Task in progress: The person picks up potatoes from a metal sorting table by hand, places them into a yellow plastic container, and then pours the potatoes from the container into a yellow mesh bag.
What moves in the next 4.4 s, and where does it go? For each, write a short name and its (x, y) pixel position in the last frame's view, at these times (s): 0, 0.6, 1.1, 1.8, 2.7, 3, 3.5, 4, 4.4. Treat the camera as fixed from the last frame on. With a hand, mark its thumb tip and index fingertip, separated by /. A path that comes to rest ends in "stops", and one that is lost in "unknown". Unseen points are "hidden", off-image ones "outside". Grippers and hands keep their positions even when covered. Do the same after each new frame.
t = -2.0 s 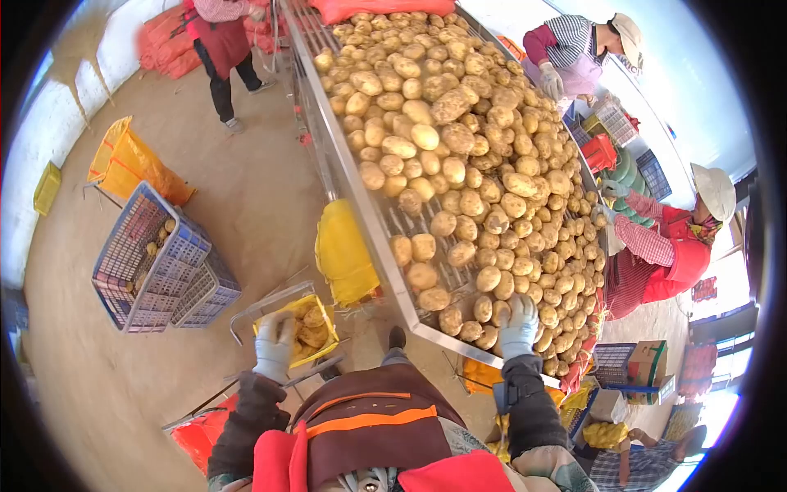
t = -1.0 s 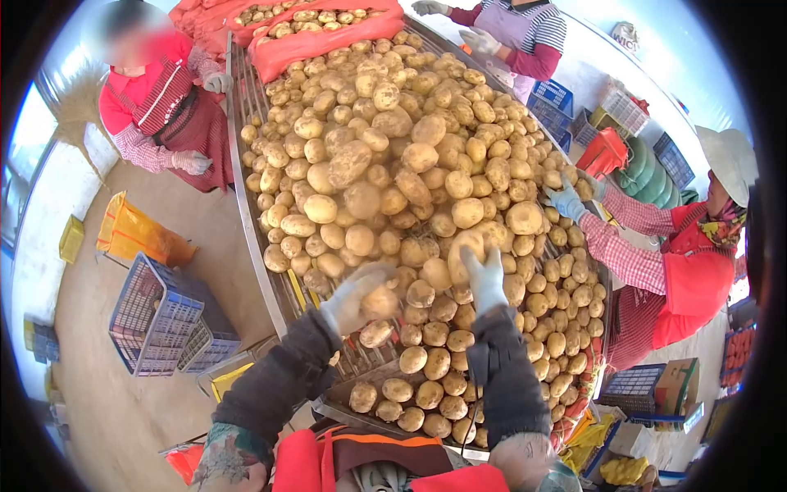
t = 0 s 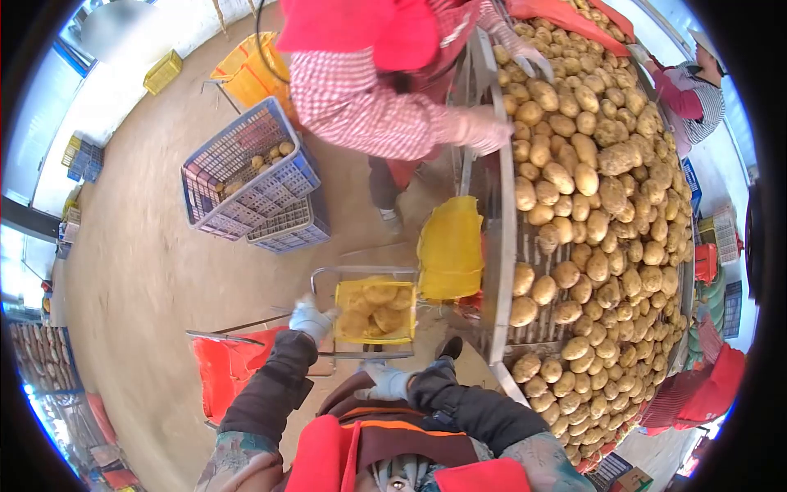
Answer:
yellow mesh bag of potatoes: (375, 311) (374, 311) (372, 277) (359, 260) (427, 343) (480, 415) outside outside outside
metal wire bag stand: (363, 307) (366, 315) (367, 298) (357, 351) stops
left hand: (335, 308)/(315, 298) (349, 310)/(339, 317) (357, 299)/(358, 305) (367, 313)/(369, 308) (412, 330)/(400, 329) (449, 381)/(436, 369) outside/(456, 487) outside outside
right hand: (357, 396)/(363, 367) (298, 362)/(302, 353) (307, 331)/(310, 320) (314, 242)/(306, 225) (430, 373)/(424, 385) (449, 415)/(439, 415) outside outside outside

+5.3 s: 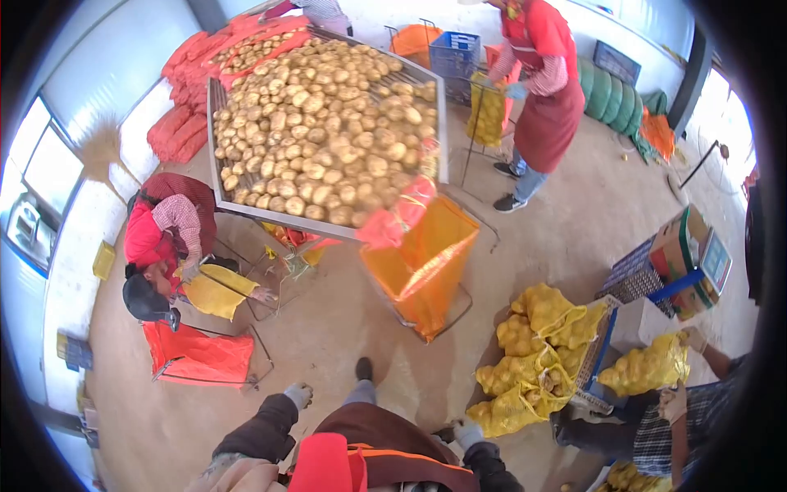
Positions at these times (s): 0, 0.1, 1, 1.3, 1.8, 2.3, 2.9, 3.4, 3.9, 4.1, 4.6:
handful of potatoes: hidden hidden hidden hidden (266, 174) (238, 198) (220, 208) (216, 192) (208, 202) (205, 207) (185, 218)
left hand: (314, 389)/(315, 392) (301, 386)/(303, 388) (288, 196)/(288, 179) (295, 168)/(298, 163) (272, 170)/(278, 165) (237, 182)/(253, 185) (214, 198)/(232, 198) (207, 184)/(226, 179) (197, 197)/(213, 192) (194, 204)/(210, 198) (173, 219)/(189, 210)
right hand: (451, 421)/(456, 421) (447, 393)/(454, 394) (308, 169)/(309, 151) (305, 138)/(309, 125) (306, 192)/(312, 178) (303, 183)/(310, 174) (264, 165)/(270, 157) (252, 192)/(251, 178) (243, 168)/(241, 160) (246, 175)/(247, 169) (235, 164)/(232, 160)

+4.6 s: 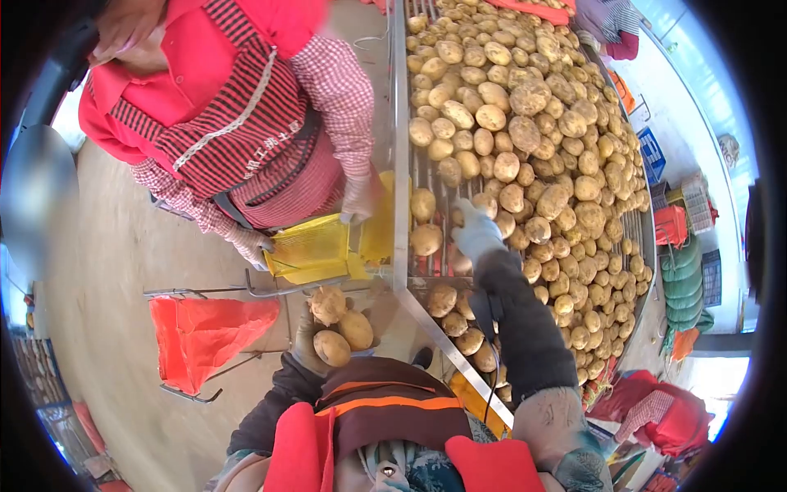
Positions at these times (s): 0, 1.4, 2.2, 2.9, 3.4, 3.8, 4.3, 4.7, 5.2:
handful of potatoes: hidden hidden (459, 278) (394, 293) (297, 261) hidden hidden hidden hidden
left hand: (299, 303)/(343, 298) (289, 245)/(287, 239) (455, 256)/(468, 258) (371, 272)/(402, 261) (278, 246)/(291, 246) (446, 314)/(456, 294) (485, 288)/(488, 290) (497, 261)/(492, 255) (490, 287)/(483, 249)
right hand: (462, 230)/(455, 207) (374, 276)/(383, 250) (468, 301)/(470, 289) (416, 263)/(437, 246) (474, 292)/(491, 266) (487, 310)/(492, 298) (479, 298)/(481, 282) (518, 170)/(525, 148) (516, 181)/(525, 168)

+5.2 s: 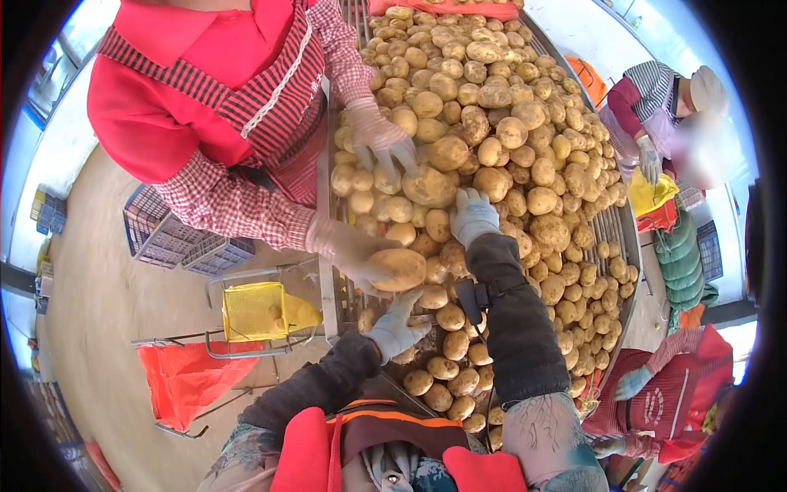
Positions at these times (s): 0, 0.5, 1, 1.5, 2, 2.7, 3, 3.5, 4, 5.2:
large oval potato: (396, 269) (396, 269) (507, 433) outside hidden hidden hidden hidden hidden hidden
handful of potatoes: hidden hidden hidden (434, 413) (414, 412) (372, 361) (352, 329) (330, 331) (348, 345) (275, 356)
left hand: (429, 327)/(421, 289) (413, 360)/(425, 338) (440, 411)/(447, 388) (450, 402)/(452, 392) (427, 398)/(424, 397) (375, 344)/(397, 337) (340, 296)/(373, 303) (308, 300)/(344, 307) (340, 317)/(369, 319) (248, 337)/(282, 327)
right hand: (452, 212)/(462, 197) (463, 316)/(465, 297) (461, 422)/(501, 384) outside (559, 438)/(572, 434) (431, 290)/(443, 279) (410, 287)/(423, 285) (373, 243)/(384, 226) (395, 319)/(405, 295) (280, 352)/(279, 326)

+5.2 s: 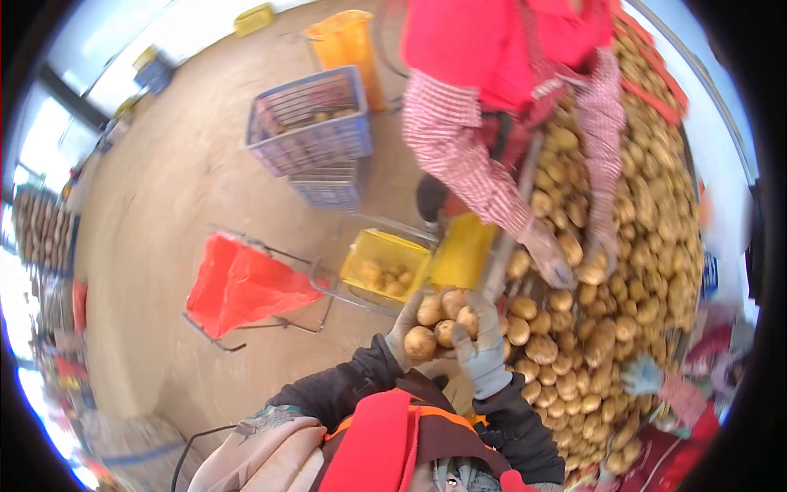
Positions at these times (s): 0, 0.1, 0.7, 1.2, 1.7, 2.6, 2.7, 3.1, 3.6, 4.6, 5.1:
handful of potatoes: (439, 323) (382, 316) (217, 291) hidden hidden hidden hidden hidden hidden hidden hidden
handful of potatoes: hidden hidden hidden hidden hidden hidden hidden (584, 320) (568, 337) (476, 335) (450, 344)
left hand: (412, 292)/(451, 297) (358, 290)/(397, 284) (212, 296)/(223, 294) (508, 379)/(536, 364) (567, 373)/(575, 357) (586, 322)/(591, 315) (579, 323)/(583, 317) (584, 327)/(584, 316) (567, 306)/(583, 320) (462, 296)/(496, 314) (439, 305)/(474, 325)
right hand: (459, 323)/(467, 297) (398, 322)/(407, 286) (383, 307)/(386, 285) (560, 395)/(584, 384) (577, 396)/(594, 389) (573, 340)/(582, 328) (587, 339)/(589, 335) (600, 307)/(613, 300) (588, 319)/(598, 307) (503, 329)/(512, 311) (561, 291)/(574, 267)

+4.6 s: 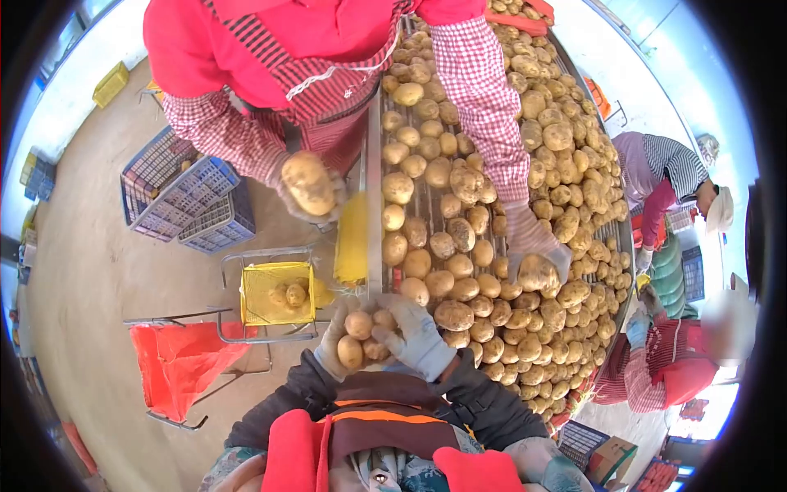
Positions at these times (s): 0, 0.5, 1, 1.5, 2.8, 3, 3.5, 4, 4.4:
handful of potatoes: (365, 337) (344, 355) (352, 352) (346, 358) (147, 386) hidden hidden hidden hidden
left hand: (334, 304)/(380, 307) (313, 324)/(362, 325) (321, 322)/(363, 323) (308, 330)/(358, 327) (135, 397)/(137, 387) (195, 297)/(174, 280) (446, 278)/(441, 242) (411, 191)/(412, 170) (426, 155)/(434, 136)
right hand: (390, 320)/(393, 298) (451, 248)/(457, 218) (476, 280)/(487, 248) (477, 283)/(503, 263) (396, 336)/(402, 315) (420, 315)/(440, 287) (501, 283)/(509, 275) (414, 152)/(420, 127) (452, 166)/(459, 154)

